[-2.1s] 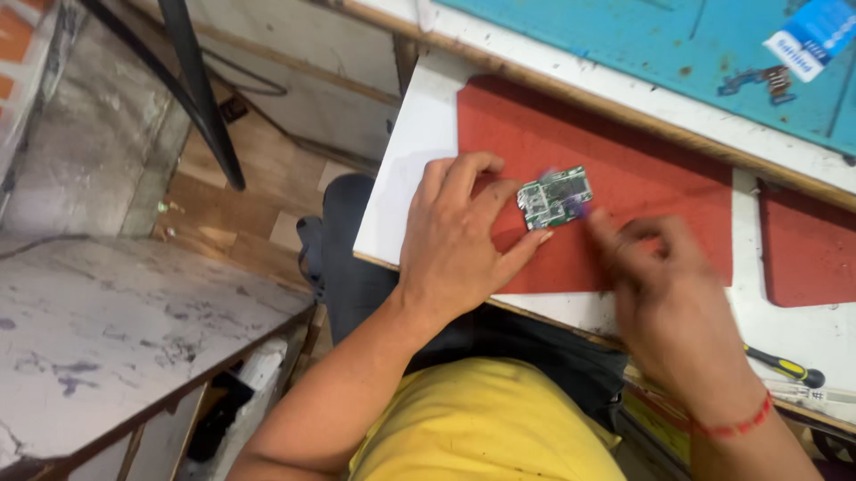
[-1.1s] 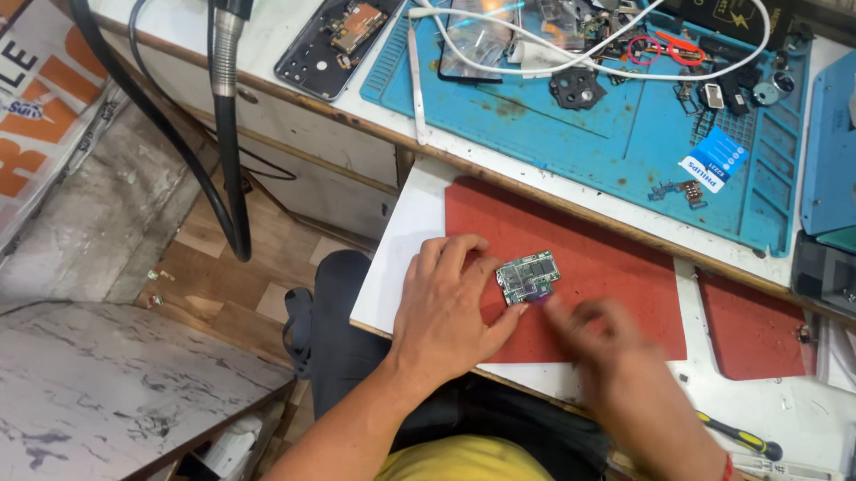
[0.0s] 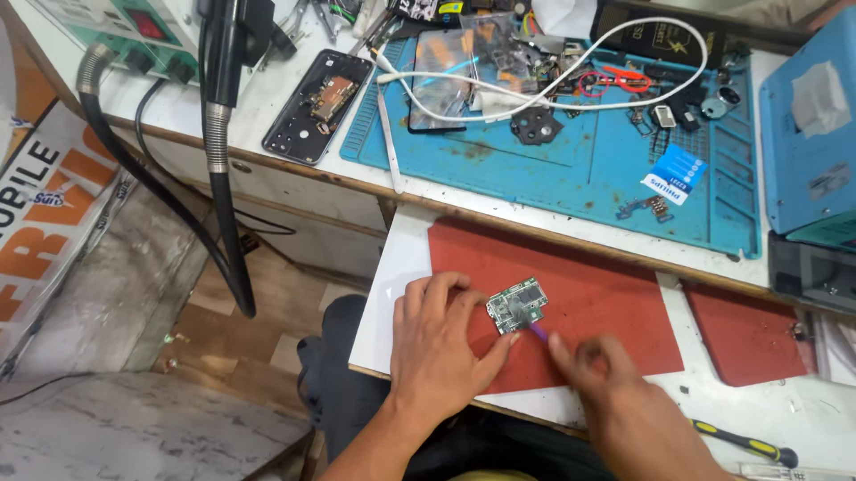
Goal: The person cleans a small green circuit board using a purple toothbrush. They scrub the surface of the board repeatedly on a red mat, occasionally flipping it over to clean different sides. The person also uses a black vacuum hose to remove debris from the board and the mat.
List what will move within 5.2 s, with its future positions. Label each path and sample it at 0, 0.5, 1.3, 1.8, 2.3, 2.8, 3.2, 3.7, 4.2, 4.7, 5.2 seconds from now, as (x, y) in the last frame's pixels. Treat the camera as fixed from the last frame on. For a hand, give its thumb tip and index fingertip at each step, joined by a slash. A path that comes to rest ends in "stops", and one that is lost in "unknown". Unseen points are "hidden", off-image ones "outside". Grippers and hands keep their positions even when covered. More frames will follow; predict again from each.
purple toothbrush: (538, 331) (534, 329) (526, 332) (524, 335) (533, 322) (525, 309) (537, 321) (546, 340) (531, 314) (520, 333) (536, 317)
left hand: (512, 340)/(480, 300) (510, 337)/(481, 300) (509, 338)/(483, 299) (508, 337)/(479, 281) (508, 341)/(481, 300) (510, 344)/(483, 293) (507, 342)/(483, 299) (511, 345)/(479, 289) (510, 343)/(480, 297) (510, 342)/(484, 299) (513, 345)/(490, 299)
right hand: (593, 396)/(548, 331) (587, 394)/(545, 331) (589, 386)/(533, 323) (584, 396)/(539, 340) (584, 380)/(547, 329) (574, 359)/(539, 314) (586, 376)/(551, 332) (614, 411)/(567, 350) (574, 370)/(541, 323) (578, 388)/(536, 342) (593, 374)/(552, 325)

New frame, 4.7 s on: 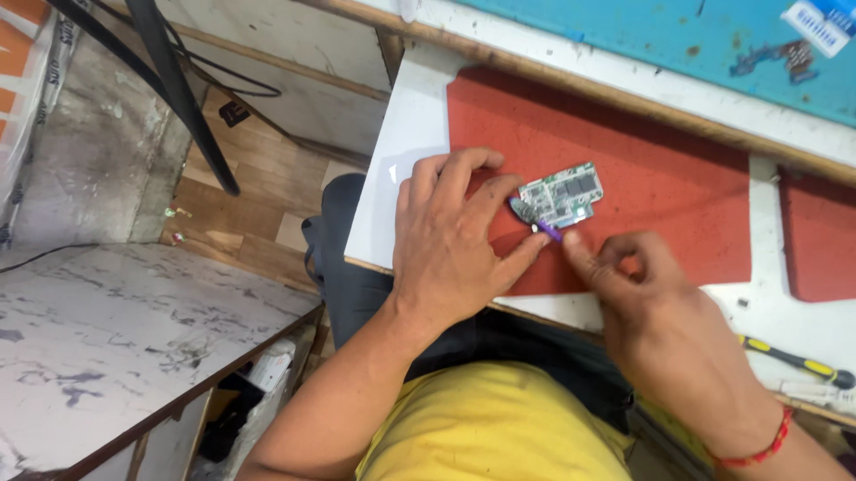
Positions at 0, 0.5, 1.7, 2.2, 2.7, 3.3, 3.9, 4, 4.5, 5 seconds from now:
purple toothbrush: (550, 231) (572, 213) (598, 225) (603, 203) (560, 224) (547, 221) (581, 199) (562, 230) (562, 244) (551, 234)
right hand: (612, 298)/(569, 243) (634, 283)/(594, 224) (640, 288)/(608, 230) (652, 284)/(617, 210) (634, 280)/(569, 227) (616, 291)/(567, 226) (633, 267)/(602, 202) (622, 298)/(578, 233) (623, 320)/(579, 251) (611, 303)/(565, 235)

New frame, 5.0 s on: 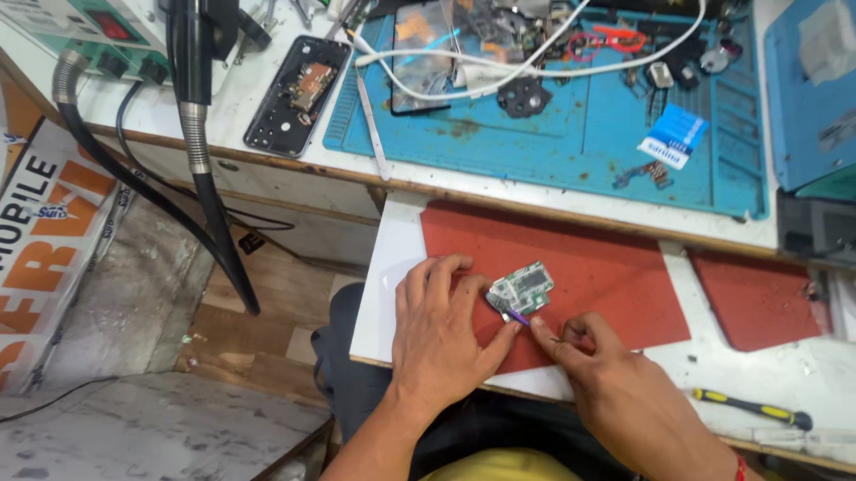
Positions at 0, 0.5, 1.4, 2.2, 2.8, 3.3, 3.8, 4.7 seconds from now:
purple toothbrush: (519, 318) (533, 320) (539, 308) (544, 303) (531, 314) (497, 291) (515, 294) (477, 303)
left hand: (512, 331)/(484, 289) (515, 326)/(484, 285) (510, 325)/(482, 285) (510, 325)/(482, 287) (510, 326)/(480, 283) (514, 315)/(512, 295) (494, 324)/(505, 312) (459, 348)/(467, 317)
right hand: (580, 374)/(530, 318) (600, 376)/(552, 318) (592, 370)/(552, 307) (600, 359)/(554, 301) (591, 365)/(539, 304) (529, 332)/(524, 302) (549, 306)/(529, 260) (528, 314)/(524, 260)

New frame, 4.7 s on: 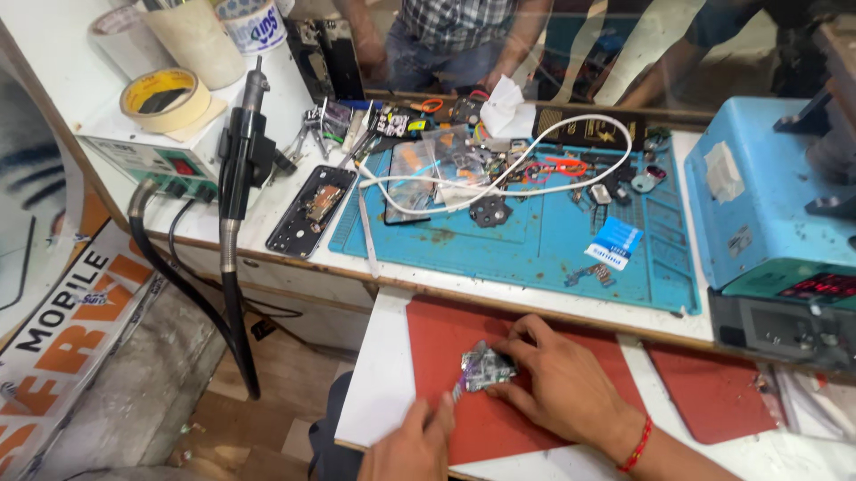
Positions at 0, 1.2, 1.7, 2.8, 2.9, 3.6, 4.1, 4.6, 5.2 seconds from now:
purple toothbrush: (457, 387) (439, 384) (469, 391) (456, 385) (459, 393) (439, 384) (457, 398) (453, 398) (445, 385)
left hand: (440, 431)/(448, 401) (427, 430)/(431, 400) (435, 424)/(451, 390) (434, 438)/(446, 396) (435, 441)/(446, 403) (420, 434)/(432, 398) (423, 438)/(437, 400) (420, 441)/(435, 403) (422, 423)/(434, 394)
right hand: (493, 393)/(491, 346) (507, 369)/(500, 343) (500, 370)/(500, 341) (506, 369)/(497, 341) (505, 373)/(498, 348) (506, 381)/(494, 343) (496, 385)/(490, 343) stops

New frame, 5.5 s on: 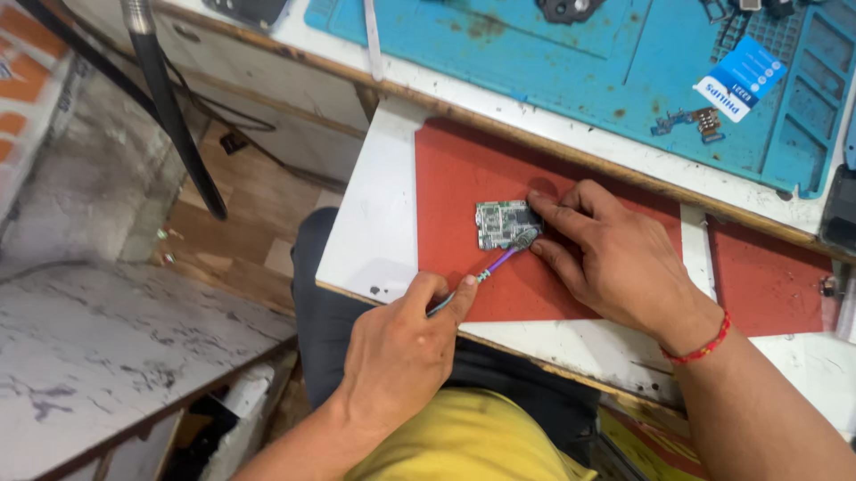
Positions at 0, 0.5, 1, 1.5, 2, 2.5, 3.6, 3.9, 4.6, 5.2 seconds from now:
purple toothbrush: (488, 271) (466, 261) (452, 237) (451, 236) (456, 257) (488, 253) (465, 254) (457, 244) (555, 220) (523, 220)
left hand: (444, 308)/(467, 272) (427, 297)/(448, 263) (422, 288)/(448, 257) (424, 291)/(444, 258) (420, 307)/(438, 270) (461, 281)/(475, 265) (421, 302)/(448, 265) (435, 290)/(439, 258) (489, 255)/(473, 196) (494, 255)/(468, 213)
right hand: (539, 253)/(535, 203) (531, 248)/(528, 197) (532, 248)/(532, 197) (533, 252)/(534, 199) (535, 260)/(535, 212) (536, 244)/(539, 190) (532, 249)/(529, 199) (538, 250)/(538, 204) (571, 279)/(567, 216) (560, 290)/(531, 223)

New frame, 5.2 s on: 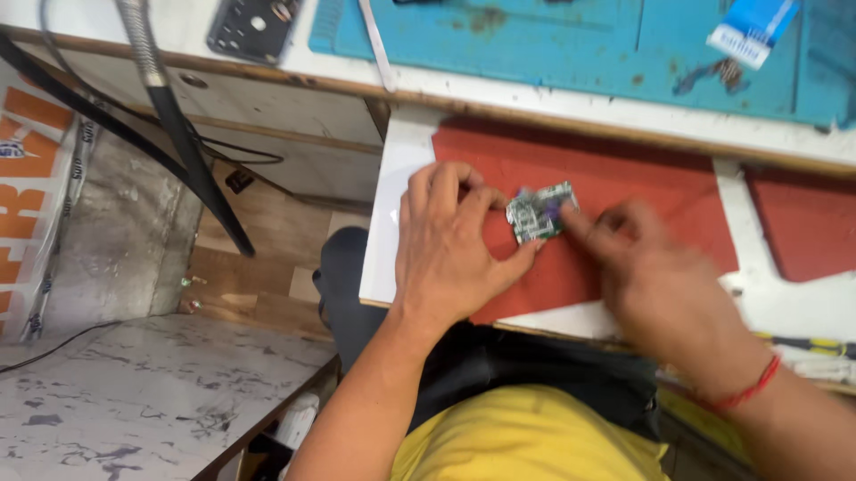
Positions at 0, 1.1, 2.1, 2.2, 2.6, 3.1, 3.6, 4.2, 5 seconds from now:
purple toothbrush: (552, 208) (547, 232) (557, 225) (580, 203) (587, 206) (560, 206) (547, 248) (573, 187) (559, 189)
left hand: (531, 248)/(498, 211) (527, 258)/(501, 217) (530, 258)/(504, 219) (532, 262)/(506, 222) (535, 262)/(509, 222) (534, 259)/(507, 214) (525, 258)/(495, 199) (535, 255)/(500, 222) (509, 226)/(501, 211)
right hand: (604, 272)/(562, 210) (612, 295)/(560, 230) (626, 282)/(582, 215) (632, 273)/(589, 211) (643, 285)/(593, 222) (623, 265)/(578, 214) (607, 306)/(560, 238) (614, 255)/(573, 199) (594, 234)/(569, 182)

